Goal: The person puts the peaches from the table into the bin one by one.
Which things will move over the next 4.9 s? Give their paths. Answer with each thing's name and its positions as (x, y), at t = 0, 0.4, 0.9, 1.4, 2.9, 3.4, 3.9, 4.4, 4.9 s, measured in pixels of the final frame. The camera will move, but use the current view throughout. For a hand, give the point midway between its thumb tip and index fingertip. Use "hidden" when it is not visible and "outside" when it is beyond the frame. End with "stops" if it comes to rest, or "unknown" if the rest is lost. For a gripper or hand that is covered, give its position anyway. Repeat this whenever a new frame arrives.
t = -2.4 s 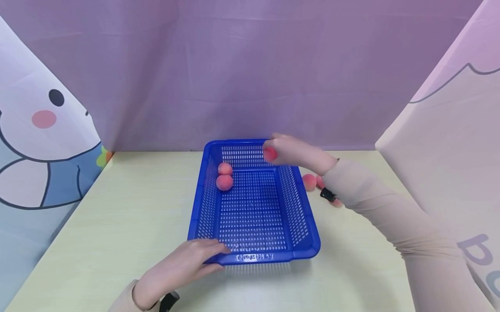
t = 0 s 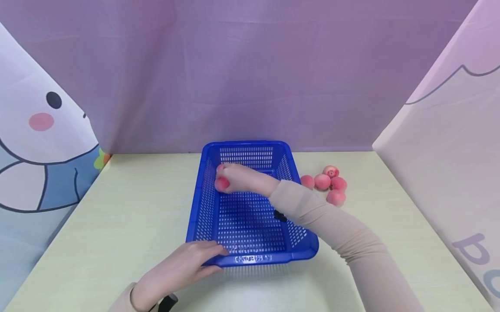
pink peach: (223, 183) (221, 188) (220, 192) (220, 197) (219, 201) stops
right hand: (218, 185) (216, 190) (215, 194) (215, 198) (214, 205) (213, 206) (212, 202) (216, 195) (225, 191)

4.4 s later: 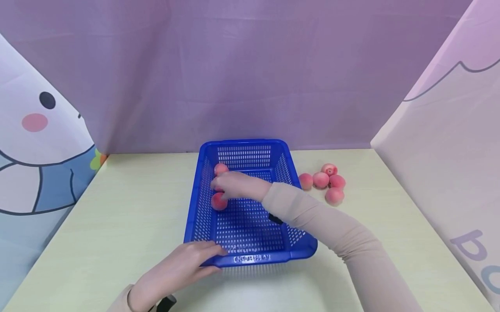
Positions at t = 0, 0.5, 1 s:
right hand: (214, 195) (223, 191) (234, 182)

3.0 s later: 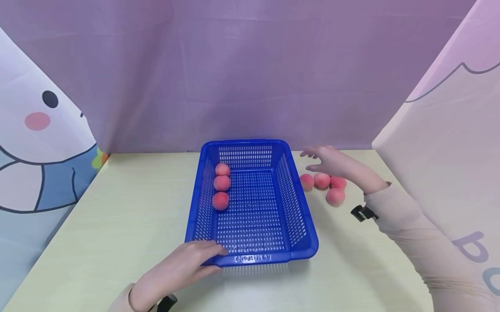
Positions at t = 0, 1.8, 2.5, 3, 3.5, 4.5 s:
right hand: (302, 161) (329, 191) (328, 193) (324, 193) (326, 194) (331, 181)

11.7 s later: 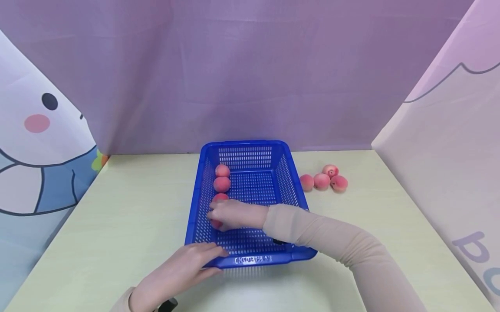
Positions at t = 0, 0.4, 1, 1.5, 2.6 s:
right hand: (212, 229) (213, 229) (213, 229) (210, 219) (228, 194)

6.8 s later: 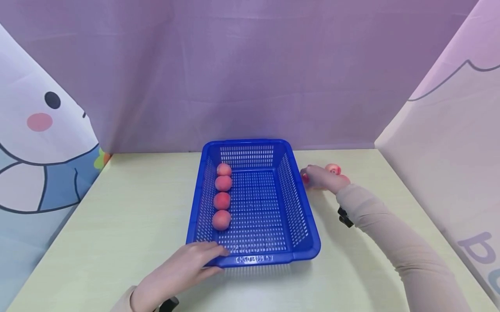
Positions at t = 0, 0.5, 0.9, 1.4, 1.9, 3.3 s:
pink peach: (307, 179) (307, 180) (307, 177) (310, 174) (311, 165) (296, 138)
right hand: (303, 184) (304, 183) (303, 181) (306, 176) (305, 165) (294, 143)

